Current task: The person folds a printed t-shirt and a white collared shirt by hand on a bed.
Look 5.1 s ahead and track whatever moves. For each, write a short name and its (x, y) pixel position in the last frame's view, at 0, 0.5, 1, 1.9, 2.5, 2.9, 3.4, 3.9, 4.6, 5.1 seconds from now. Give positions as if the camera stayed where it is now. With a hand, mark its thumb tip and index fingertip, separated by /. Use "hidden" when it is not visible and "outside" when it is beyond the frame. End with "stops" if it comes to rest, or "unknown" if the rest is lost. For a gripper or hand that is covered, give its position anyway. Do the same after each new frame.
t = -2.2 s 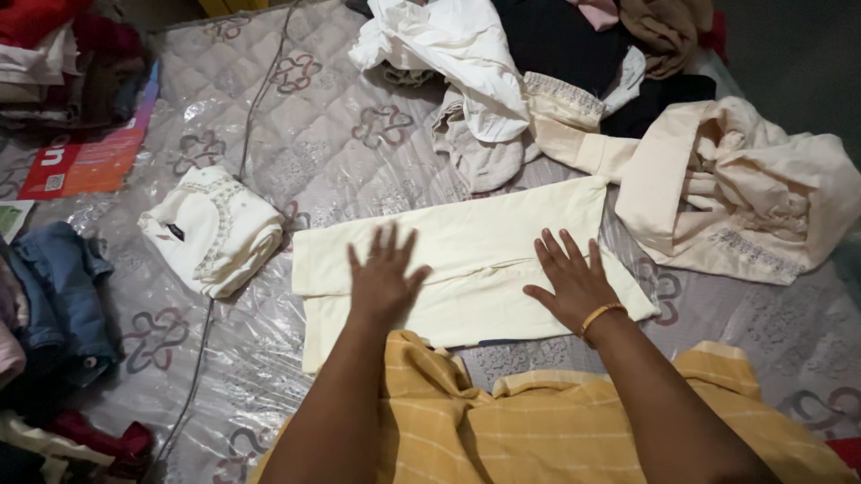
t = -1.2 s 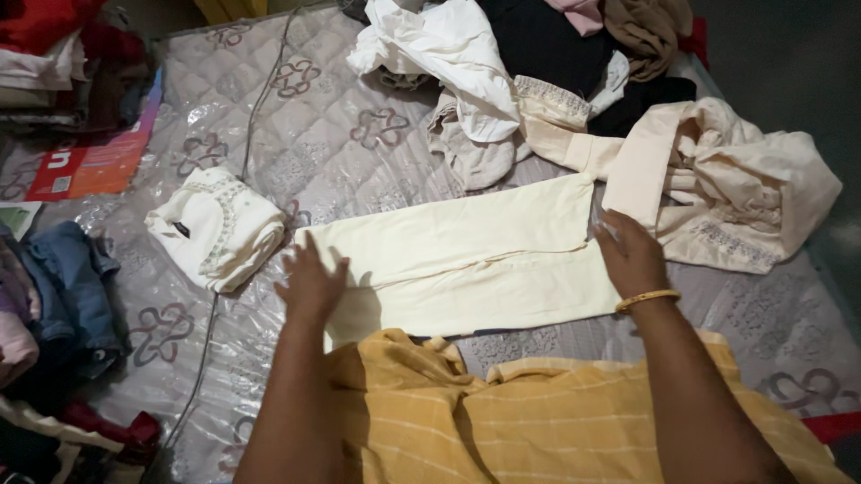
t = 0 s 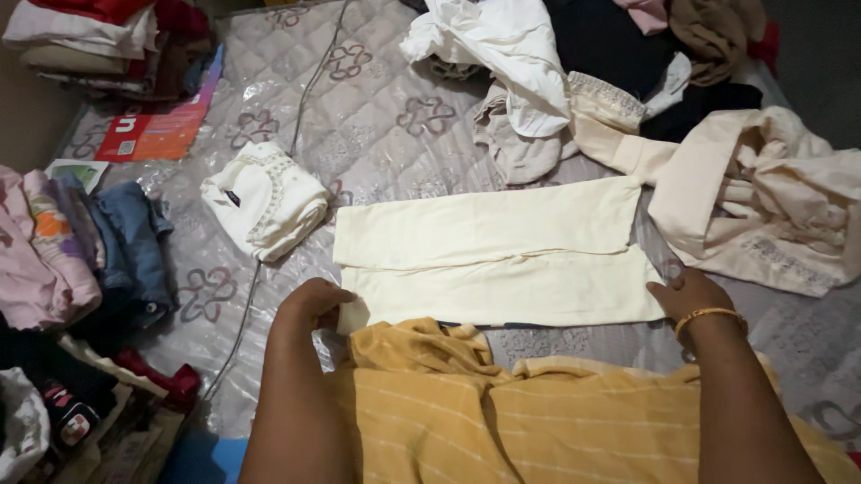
cream printed t-shirt: (492, 258) (490, 257) (491, 255) (496, 254) (533, 251) (536, 248) (531, 248) (529, 242) (531, 250) (535, 250)
left hand: (354, 294)/(348, 303) (360, 285)/(335, 306) (360, 283)/(343, 301) (362, 259)/(351, 261) (467, 242)/(456, 216) (466, 276)/(438, 248) (477, 334)/(483, 304) (445, 251)/(427, 212) (459, 268)/(441, 224) (460, 263)/(451, 228)
right hand: (649, 289)/(675, 290) (643, 288)/(673, 281) (638, 286)/(677, 281) (645, 287)/(673, 280) (642, 287)/(675, 274) (643, 289)/(674, 283) (642, 288)/(673, 289) (614, 249)/(626, 239) (473, 239)/(487, 236) (478, 237)/(494, 249)

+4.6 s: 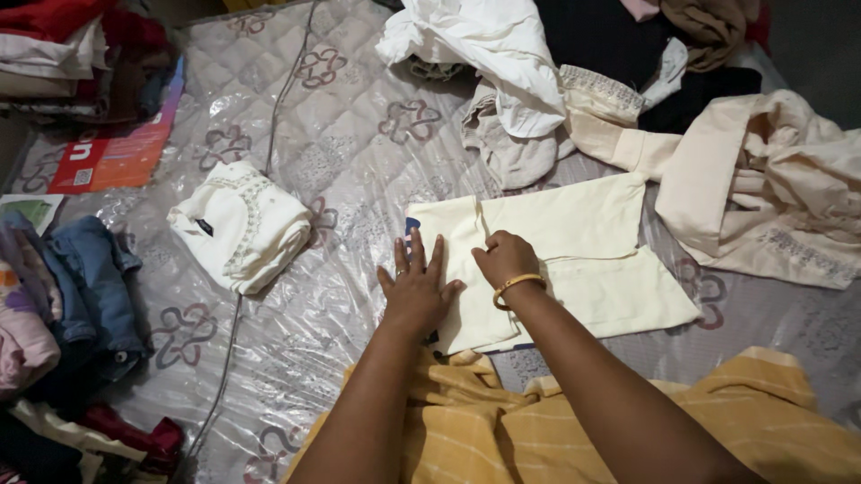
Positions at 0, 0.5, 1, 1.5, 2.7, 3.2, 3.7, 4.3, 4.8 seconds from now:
left hand: (462, 285)/(439, 238) (463, 280)/(449, 242) (455, 279)/(452, 241) (474, 303)/(451, 246) (476, 317)/(469, 254) (482, 345)/(462, 252) (449, 290)/(408, 257) (476, 286)/(435, 247) (465, 264)/(462, 261)
right hand: (474, 252)/(488, 247) (479, 249)/(497, 261) (477, 262)/(494, 264) (455, 265)/(461, 218) (495, 338)/(512, 340) (504, 348)/(492, 315) (657, 296)/(670, 279) (644, 285)/(675, 301) (636, 268)/(642, 259)

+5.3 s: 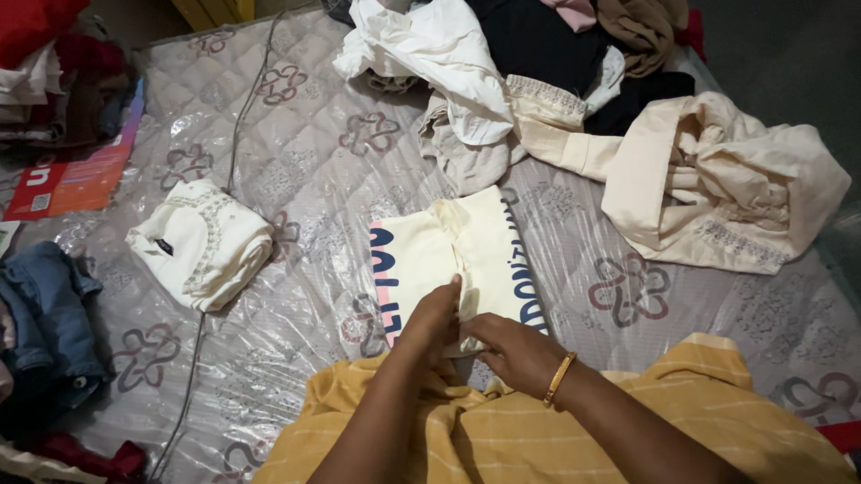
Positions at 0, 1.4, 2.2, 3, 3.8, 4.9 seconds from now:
cream printed t-shirt: (460, 269) (446, 275) (437, 270) (431, 277) (448, 278) (512, 287)
left hand: (456, 278)/(467, 297) (430, 265)/(411, 248) (402, 224)/(397, 224) (404, 339)/(381, 335) (437, 306)/(428, 295) (436, 284)/(419, 280)
right hand: (479, 357)/(458, 325) (498, 353)/(484, 321) (501, 349)/(487, 317) (495, 346)/(484, 325) (506, 320)/(509, 304) (571, 285)/(586, 284)

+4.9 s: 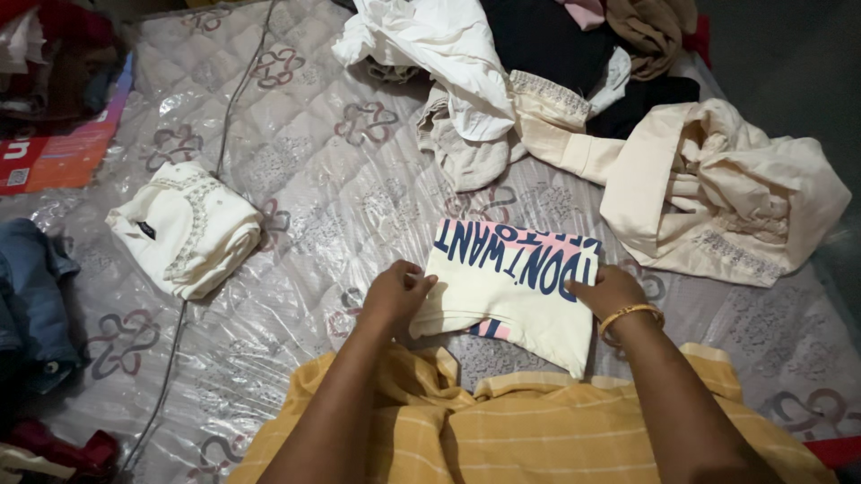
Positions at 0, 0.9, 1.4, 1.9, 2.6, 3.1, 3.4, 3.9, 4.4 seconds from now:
cream printed t-shirt: (509, 286) (511, 300) (516, 299) (516, 299) (515, 311) (510, 301) (505, 305) (503, 276) (509, 295)
left hand: (433, 280)/(416, 275) (443, 265)/(446, 255) (484, 287)/(462, 231) (493, 300)/(482, 256) (436, 286)/(424, 287) (454, 296)/(433, 285) (460, 303)/(424, 333) (470, 315)/(461, 320) (442, 291)/(422, 283)
right hand: (568, 287)/(582, 286) (518, 318)/(523, 256) (513, 308)/(521, 250) (542, 279)/(559, 249) (577, 315)/(588, 300) (569, 282)/(581, 280) (560, 268)/(577, 256) (554, 262)/(563, 248) (566, 288)/(599, 259)

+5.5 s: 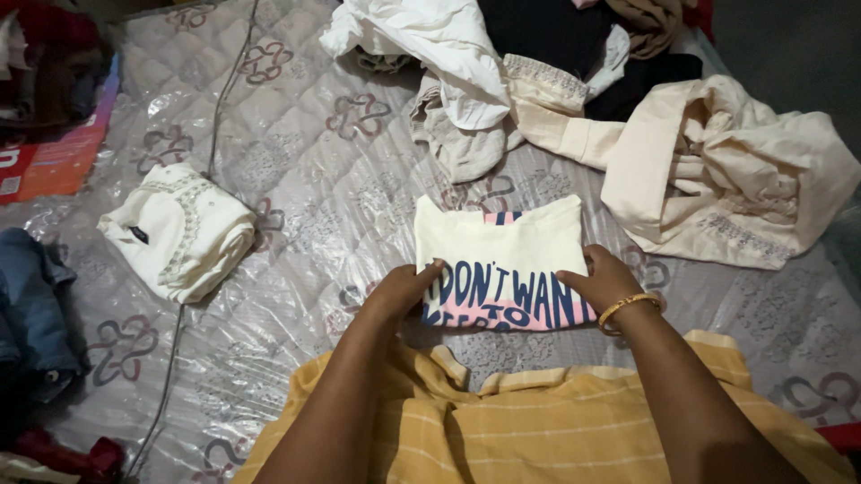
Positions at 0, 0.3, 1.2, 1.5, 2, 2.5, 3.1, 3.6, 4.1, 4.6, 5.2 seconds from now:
cream printed t-shirt: (502, 269) (503, 270) (464, 264) (281, 197) (178, 243) (193, 233) stops
white collared shirt: (428, 43) (428, 43) (428, 43) (428, 43) (428, 43) (428, 43) (428, 43) (428, 43) (436, 81) (502, 281) (468, 266)
left hand: (441, 265)/(435, 289) (448, 268)/(450, 283) (421, 251)/(431, 243) (262, 189)/(270, 180) (222, 272)/(232, 259) (316, 235)/(333, 233) (484, 275)/(471, 232) (501, 131)/(502, 126) (483, 154)/(472, 163) (583, 423)/(570, 415) (442, 275)/(412, 273)
right hand: (561, 278)/(581, 265) (558, 275)/(565, 251) (596, 254)/(595, 264) (591, 258)/(593, 265) (588, 266)/(597, 270) (577, 267)/(594, 257) (570, 271)/(588, 255) (573, 272)/(589, 255) (573, 272)/(590, 255) (570, 264)/(581, 258) (524, 301)/(524, 291)

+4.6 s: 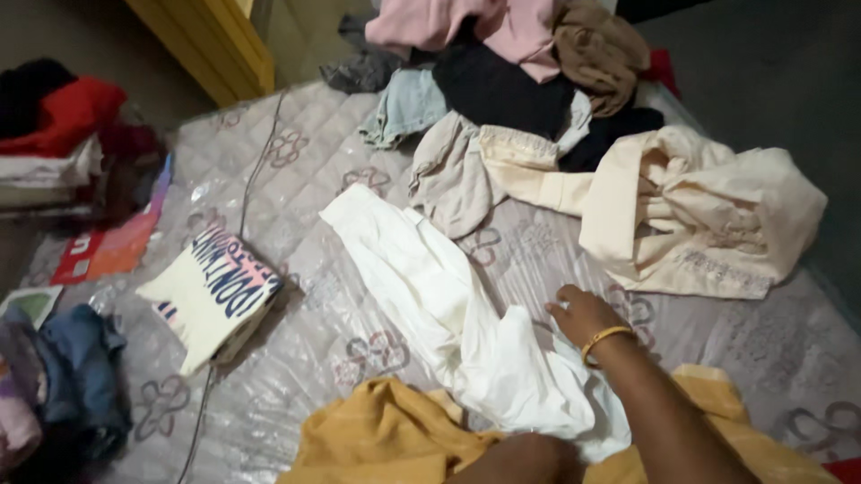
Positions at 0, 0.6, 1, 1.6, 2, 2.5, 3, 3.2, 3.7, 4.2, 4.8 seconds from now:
white collared shirt: (464, 329) (447, 316) (470, 309) (461, 309) (487, 306) (477, 308) (455, 308) (440, 308) (481, 315) (473, 313) (460, 280)
left hand: (553, 469)/(543, 461) (423, 326)/(398, 325) (392, 318)/(391, 325) (366, 311)/(377, 310) (359, 322)/(364, 312) (356, 305)/(350, 318) (349, 299)/(282, 283) (464, 378)/(459, 327) (442, 359)/(433, 332) (409, 337)/(361, 295) (348, 283)/(330, 254)
right hand: (547, 308)/(560, 301) (496, 347)/(500, 337) (604, 271)/(621, 268) (499, 350)/(503, 324) (608, 274)/(628, 281) (591, 256)/(607, 249) (543, 283)/(569, 247) (523, 329)/(529, 294) (633, 258)/(640, 261) (535, 315)/(563, 252) (564, 252)/(588, 206)

